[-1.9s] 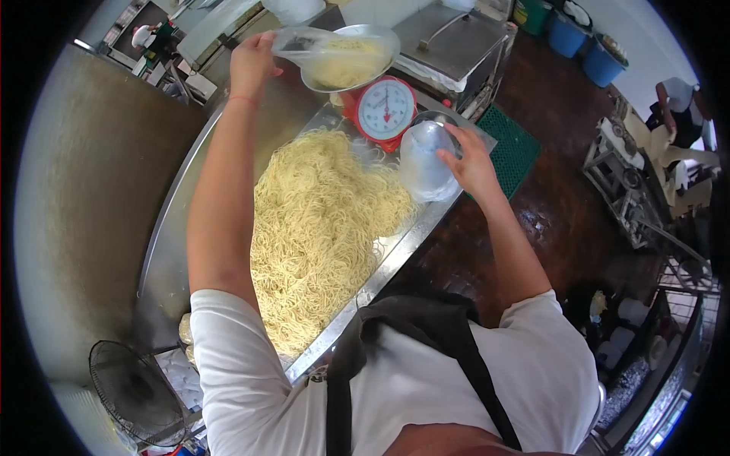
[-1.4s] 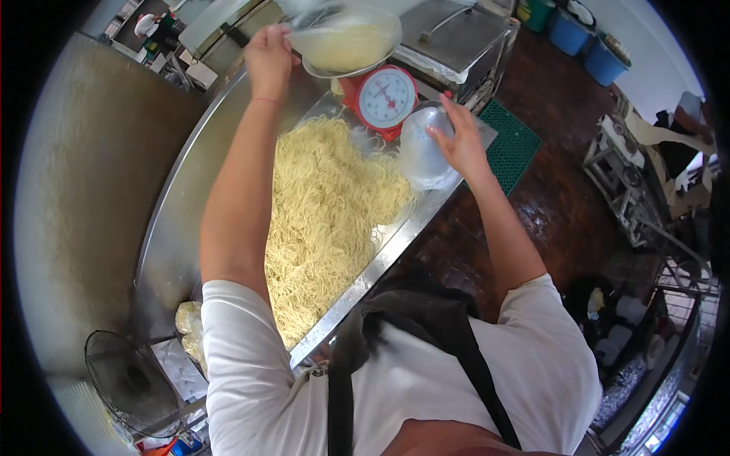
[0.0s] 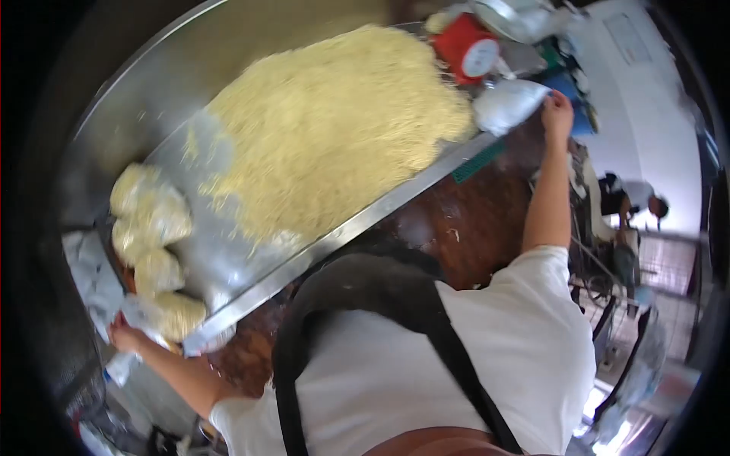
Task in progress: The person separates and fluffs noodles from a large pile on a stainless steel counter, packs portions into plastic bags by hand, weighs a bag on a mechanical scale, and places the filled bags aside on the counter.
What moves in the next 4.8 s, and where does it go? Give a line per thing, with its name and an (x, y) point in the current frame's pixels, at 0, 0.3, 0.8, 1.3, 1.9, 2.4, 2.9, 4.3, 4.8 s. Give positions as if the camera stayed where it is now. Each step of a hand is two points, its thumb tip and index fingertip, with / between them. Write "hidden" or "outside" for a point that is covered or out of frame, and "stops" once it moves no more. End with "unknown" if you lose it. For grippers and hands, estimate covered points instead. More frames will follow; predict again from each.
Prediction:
clear plastic bag with blue print: (511, 105) (514, 104) (521, 102) (484, 95) (219, 258) (244, 299) (244, 298) (256, 276) (254, 273)
large pile of yellow noodles: (331, 131) (331, 131) (331, 131) (331, 131) (335, 123) (325, 128) (317, 135) (326, 125) (319, 130)
left hand: (114, 316)/(114, 311) (122, 297)/(123, 293) (224, 180)/(210, 170) (341, 111)/(356, 113) (181, 269)/(177, 265) (194, 306)/(192, 298) (196, 302)/(193, 294) (205, 277)/(202, 270) (200, 271)/(195, 265)
right hand: (548, 95)/(553, 91) (548, 96)/(557, 91) (555, 86)/(554, 88) (526, 87)/(505, 78) (289, 164)/(270, 151) (228, 142)/(220, 123) (299, 131)/(276, 117) (271, 148)/(272, 139) outside

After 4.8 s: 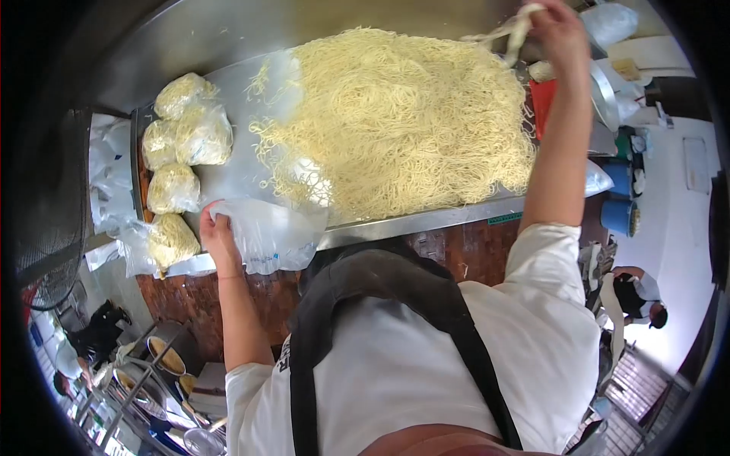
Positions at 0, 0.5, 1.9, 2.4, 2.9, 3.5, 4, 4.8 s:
clear plastic bag with blue print: (274, 234) (278, 229) (262, 135) (267, 141) (262, 159) (276, 185) (227, 200) (259, 167)
large pile of yellow noodles: (399, 125) (406, 123) (392, 108) (392, 108) (392, 108) (391, 113) (392, 119) (383, 114)
left hand: (221, 210)/(219, 201) (229, 209)/(228, 201) (268, 161)/(267, 158) (288, 164)/(286, 164) (307, 152)/(310, 150) (272, 173)/(266, 158) (219, 193)/(221, 173) (299, 172)/(298, 170)
right hand: (536, 6)/outside (363, 103)/(351, 72) (287, 142)/(280, 130) (277, 141)/(272, 127) (276, 161)/(262, 147) (315, 148)/(297, 123) (450, 50)/(451, 36) (267, 162)/(262, 151)

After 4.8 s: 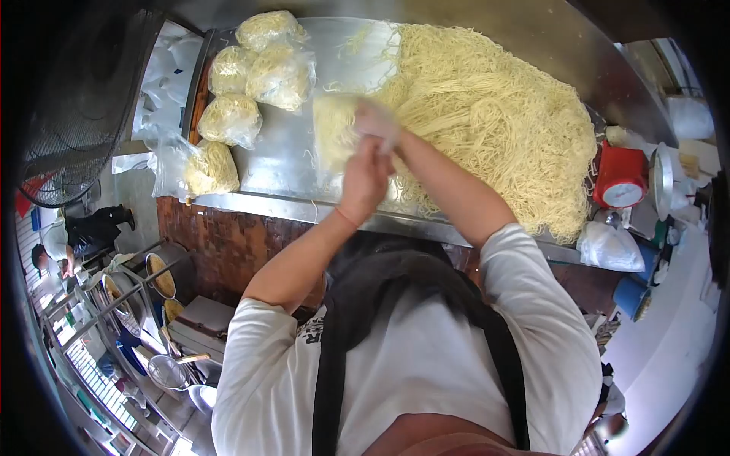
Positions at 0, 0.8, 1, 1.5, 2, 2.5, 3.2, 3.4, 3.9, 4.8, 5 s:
clear plastic bag with blue print: (344, 130) (346, 159) (353, 167) (358, 173) (340, 170) (325, 147) (333, 167) (346, 161) (524, 226) (690, 257) (690, 260)
left hand: (385, 150)/(384, 148) (370, 135)/(368, 119) (369, 141)/(361, 124) (374, 155)/(361, 140) (355, 149)/(354, 124) (347, 185)/(323, 169) (307, 152)/(313, 155) (328, 154)/(332, 158) (512, 172)/(510, 181) (682, 201)/(679, 199) (687, 202)/(685, 197)
right hand: (346, 126)/(343, 113) (410, 144)/(407, 108) (393, 129)/(383, 91) (389, 113)/(386, 100) (501, 40)/(499, 41) (438, 104)/(432, 87) (354, 150)/(353, 128) (366, 137)/(376, 125) (537, 198)/(539, 183) (632, 303)/(633, 299) (634, 299)/(636, 296)

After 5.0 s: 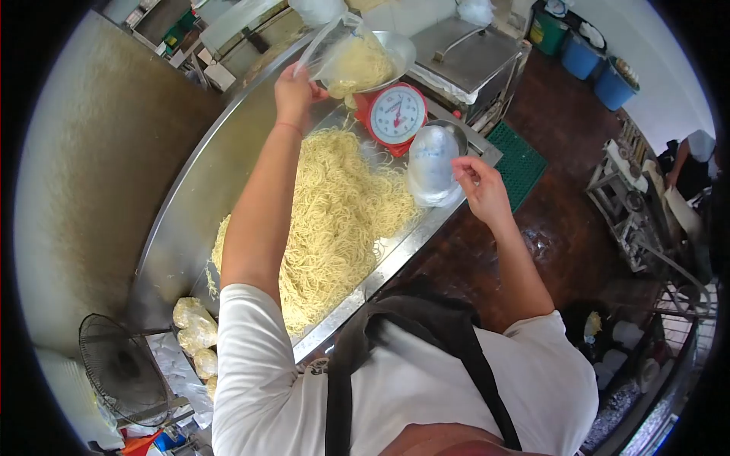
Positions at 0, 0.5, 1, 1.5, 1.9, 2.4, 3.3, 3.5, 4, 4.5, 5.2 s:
clear plastic bag with blue print: (355, 59) (363, 59) (199, 239) (226, 365) (216, 368) (221, 346) (208, 358) (208, 358) (234, 334) (231, 335) (216, 354)
large pile of yellow noodles: (328, 222) (328, 222) (328, 222) (328, 222) (299, 238) (251, 284) stops
handful of yellow noodles: hidden hidden hidden hidden (255, 291) (146, 337) (178, 284) (157, 273) (136, 190) (183, 303) hidden
left hand: (305, 67)/(311, 65) (329, 55)/(330, 62) (189, 128)/(203, 121) (204, 356)/(209, 351) (203, 362)/(207, 357) (216, 323)/(222, 321) (170, 300)/(169, 279) (209, 300)/(207, 280) (241, 280)/(241, 276) (237, 330)/(239, 331) (214, 356)/(217, 356)
right hand: (460, 172)/(457, 164) (464, 177)/(460, 168) (420, 183)/(415, 176) (282, 288)/(275, 276) (259, 298)/(253, 294) (118, 323)/(119, 324) (191, 286)/(185, 276) (152, 270)/(146, 265) (75, 161)/(74, 172) (179, 302)/(177, 299) (236, 343)/(233, 332)

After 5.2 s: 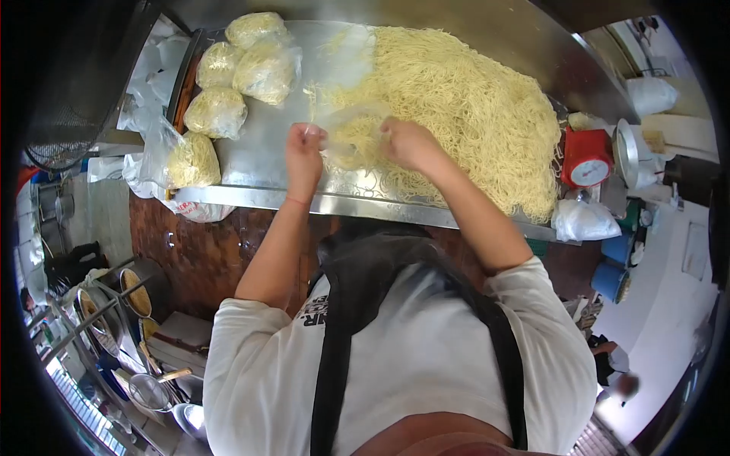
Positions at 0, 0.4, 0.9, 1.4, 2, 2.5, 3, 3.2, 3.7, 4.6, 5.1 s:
clear plastic bag with blue print: (352, 137) (349, 139) (341, 147) (347, 149) (221, 153) (232, 136) (226, 157) stops
large pile of yellow noodles: (459, 120) (459, 120) (459, 120) (459, 120) (459, 120) (459, 120) (459, 120) (483, 123) (520, 133) (474, 112) (474, 114)
left hand: (316, 127)/(317, 131) (324, 118)/(327, 125) (304, 122)/(305, 129) (304, 130)/(301, 136) (164, 111)/(167, 113) (218, 87)/(208, 80) (329, 122)/(305, 116) (414, 103)/(395, 97) (477, 105)/(471, 105) (449, 87)/(450, 83) (353, 28)/(335, 29)
right hand: (382, 149)/(383, 131) (351, 133)/(347, 119) (394, 112)/(389, 106) (401, 124)/(393, 120) (275, 197)/(238, 175) (452, 185)/(448, 173) (484, 216)/(480, 205) (492, 223)/(488, 211) (508, 204)/(504, 192) (473, 199)/(470, 189) (474, 203)/(472, 193)

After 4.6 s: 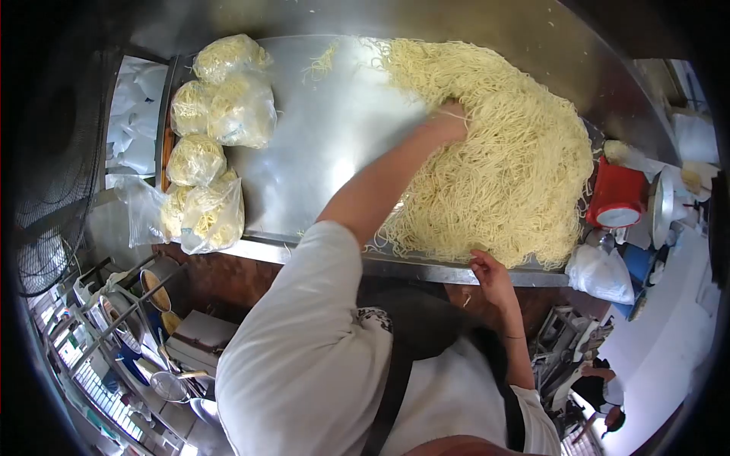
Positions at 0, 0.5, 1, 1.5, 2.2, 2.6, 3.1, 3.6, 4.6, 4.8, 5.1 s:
large pile of yellow noodles: (490, 157) (491, 156) (499, 160) (503, 168) (503, 170) (501, 184) (513, 198) (510, 189) (500, 182) (497, 173) (490, 168)
left hand: (462, 123)/(464, 116) (342, 43)/(321, 45) (404, 154)/(406, 137) (470, 153)/(462, 131) (460, 193)/(458, 167) (295, 234)/(293, 230) (463, 235)/(457, 231) (433, 210)/(426, 196) (403, 193)/(403, 165) (427, 147)/(421, 113) (468, 146)/(466, 115)
right hand: (473, 267)/(473, 253) (474, 270)/(475, 256) (475, 269)/(475, 256) (466, 281)/(466, 269) (469, 292)/(468, 279) (482, 294)/(481, 281) (514, 305)/(514, 292) (502, 301)/(502, 289) (479, 217)/(486, 178) (507, 128)/(521, 98) (485, 115)/(485, 90)

